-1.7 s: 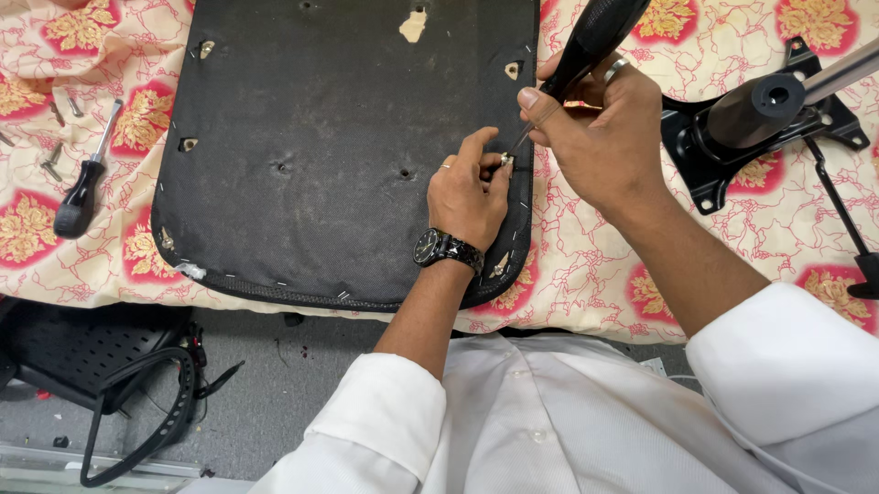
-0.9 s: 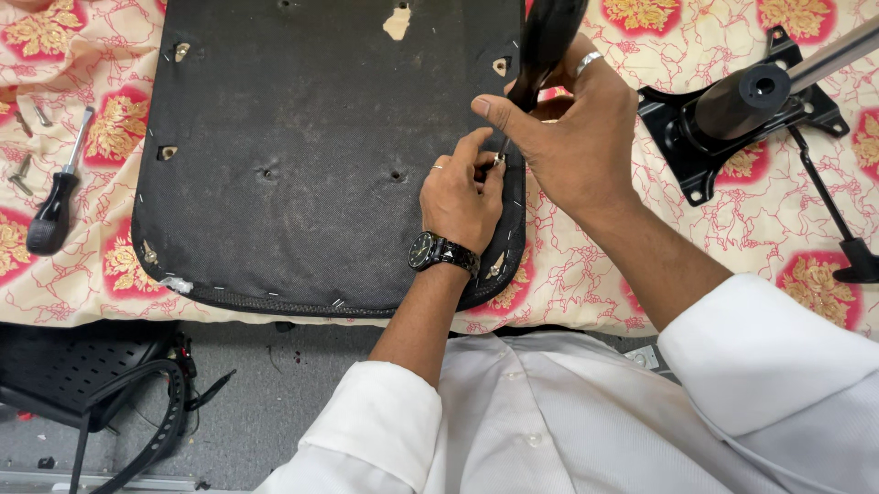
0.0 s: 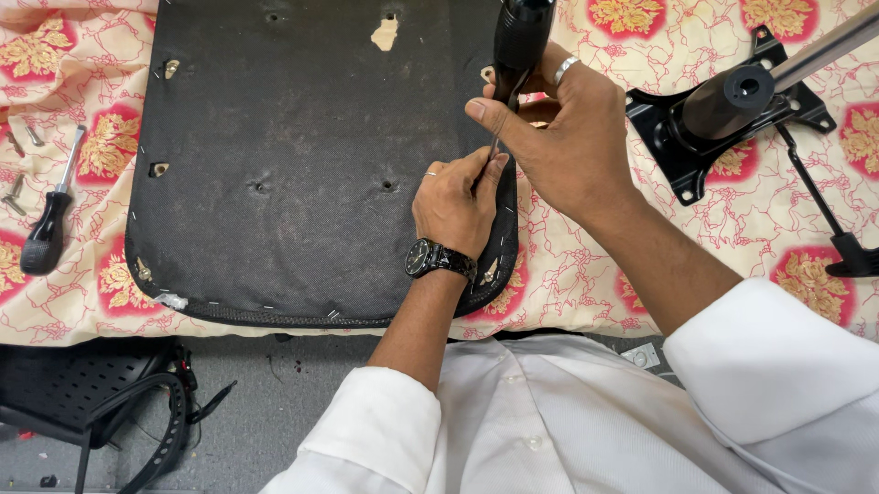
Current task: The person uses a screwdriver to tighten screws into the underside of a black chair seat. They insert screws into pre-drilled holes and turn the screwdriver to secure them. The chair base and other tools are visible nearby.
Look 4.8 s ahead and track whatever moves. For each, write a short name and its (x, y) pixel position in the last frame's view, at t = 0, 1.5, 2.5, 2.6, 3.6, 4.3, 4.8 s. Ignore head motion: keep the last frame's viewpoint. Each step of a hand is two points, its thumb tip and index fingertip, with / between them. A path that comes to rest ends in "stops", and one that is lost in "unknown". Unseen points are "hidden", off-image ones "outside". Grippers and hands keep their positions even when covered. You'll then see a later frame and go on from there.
large black-handled screwdriver: (512, 69) (515, 49) (531, 51) (536, 48) (524, 45) (522, 34) (515, 34)
right hand: (480, 107)/(494, 82) (487, 97)/(517, 59) (500, 90)/(525, 49) (502, 90)/(508, 19) (504, 83)/outside (505, 57)/outside (490, 54)/outside

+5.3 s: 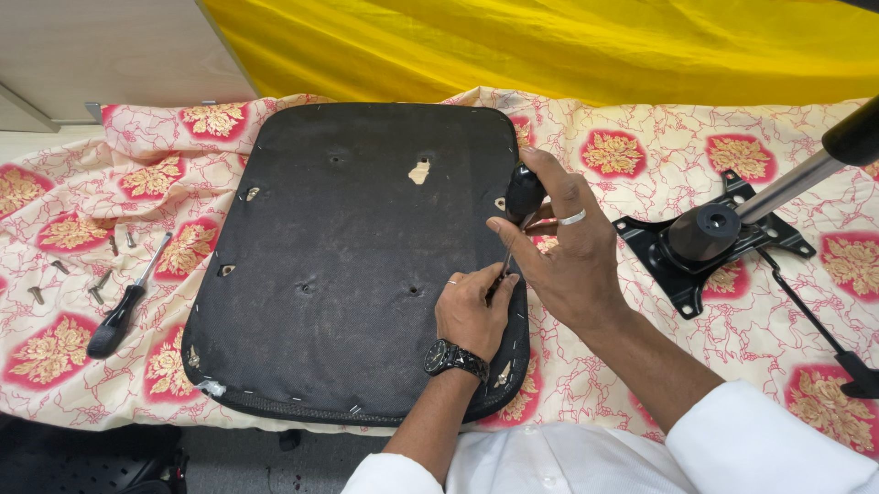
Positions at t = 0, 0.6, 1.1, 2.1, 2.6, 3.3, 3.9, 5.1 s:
large black-handled screwdriver: (521, 209) (533, 201) (522, 211) (526, 205) (540, 207) (532, 215) (542, 213) (542, 214)
right hand: (497, 222)/(526, 151) (517, 220)/(552, 141) (502, 228)/(531, 158) (510, 223)/(545, 166) (524, 221)/(564, 164) (518, 229)/(554, 177) (520, 225)/(565, 174) (528, 227)/(572, 178)

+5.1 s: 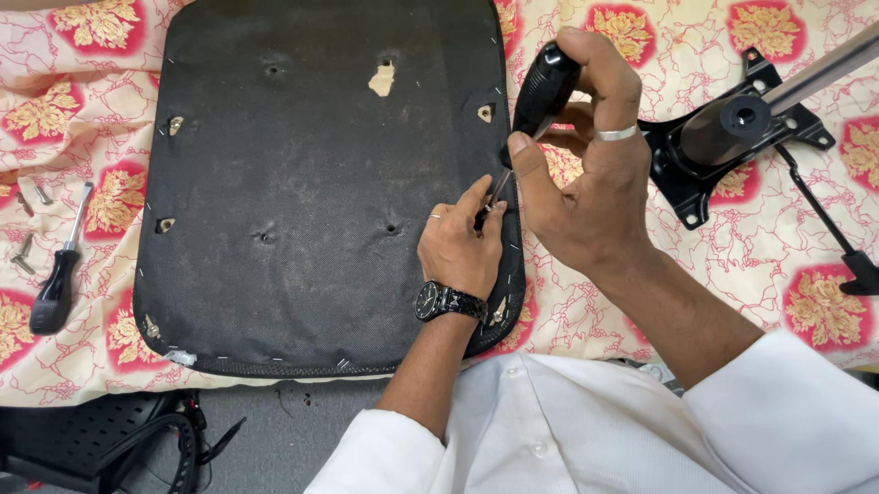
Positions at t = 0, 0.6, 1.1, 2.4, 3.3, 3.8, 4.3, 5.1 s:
large black-handled screwdriver: (532, 115) (531, 117) (538, 110) (525, 132) (510, 136) (524, 125) (514, 125) (532, 129)
left hand: (499, 206)/(485, 177) (501, 209)/(487, 179) (498, 215)/(480, 175) (496, 211)/(493, 186) (501, 203)/(498, 187) (508, 202)/(500, 187) (507, 201)/(499, 194) (508, 204)/(497, 197)
right hand: (512, 134)/(573, 55) (504, 139)/(563, 62) (522, 141)/(578, 48) (481, 167)/(504, 142) (487, 172)/(491, 142) (508, 176)/(502, 140) (501, 182)/(503, 168) (503, 188)/(510, 185)

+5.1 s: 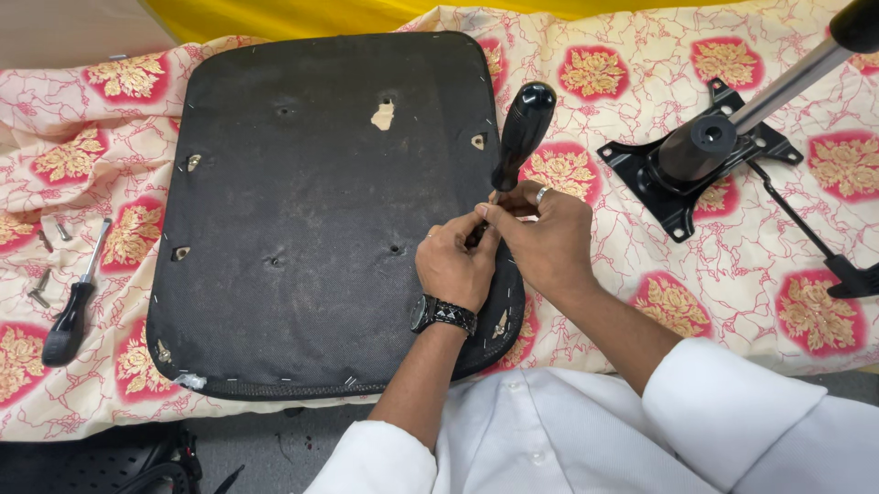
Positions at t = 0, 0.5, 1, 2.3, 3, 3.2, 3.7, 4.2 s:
large black-handled screwdriver: (514, 154) (502, 143) (503, 151) (504, 157) (505, 152) (493, 161) (496, 172) (495, 158)
left hand: (495, 224)/(485, 218) (495, 224)/(488, 220) (492, 224)/(486, 232) (490, 230)/(492, 227) (497, 228)/(489, 221) (498, 227)/(487, 228) (494, 230)/(488, 231) (478, 220)/(467, 191)

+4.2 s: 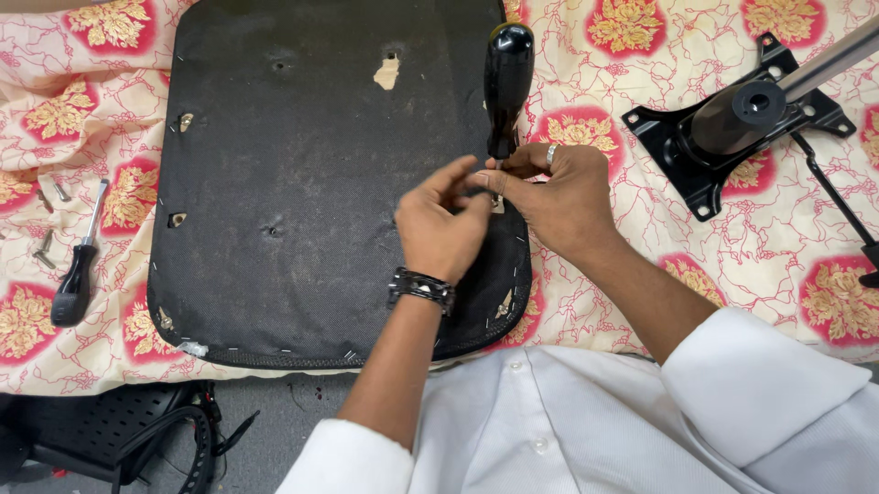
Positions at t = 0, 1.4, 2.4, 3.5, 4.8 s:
large black-handled screwdriver: (504, 115) (530, 114) (524, 104) (495, 116) (492, 113)
left hand: (483, 186)/(471, 152) (381, 0)/outside (498, 196)/(486, 159) (496, 192)/(490, 197) (500, 196)/(494, 188)

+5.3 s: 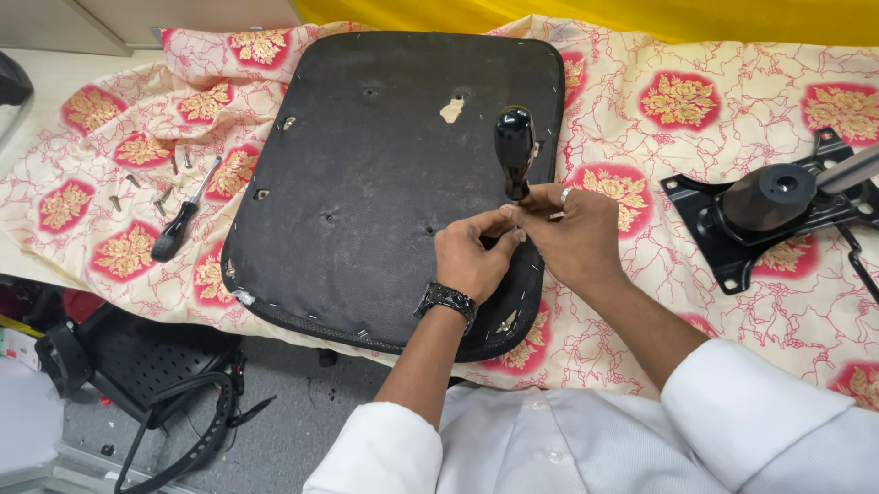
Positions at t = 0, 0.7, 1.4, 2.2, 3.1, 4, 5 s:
large black-handled screwdriver: (515, 167) (525, 144) (539, 164) (507, 167) (493, 174) (507, 166) (515, 170)
left hand: (520, 231)/(513, 217) (512, 228)/(505, 219) (510, 228)/(506, 224) stops
right hand: (511, 210)/(517, 198) (508, 202)/(510, 193) (507, 209)/(517, 209) (494, 207)/(505, 204) (488, 206)/(495, 200) (490, 204)/(497, 196) (496, 203)/(505, 203)

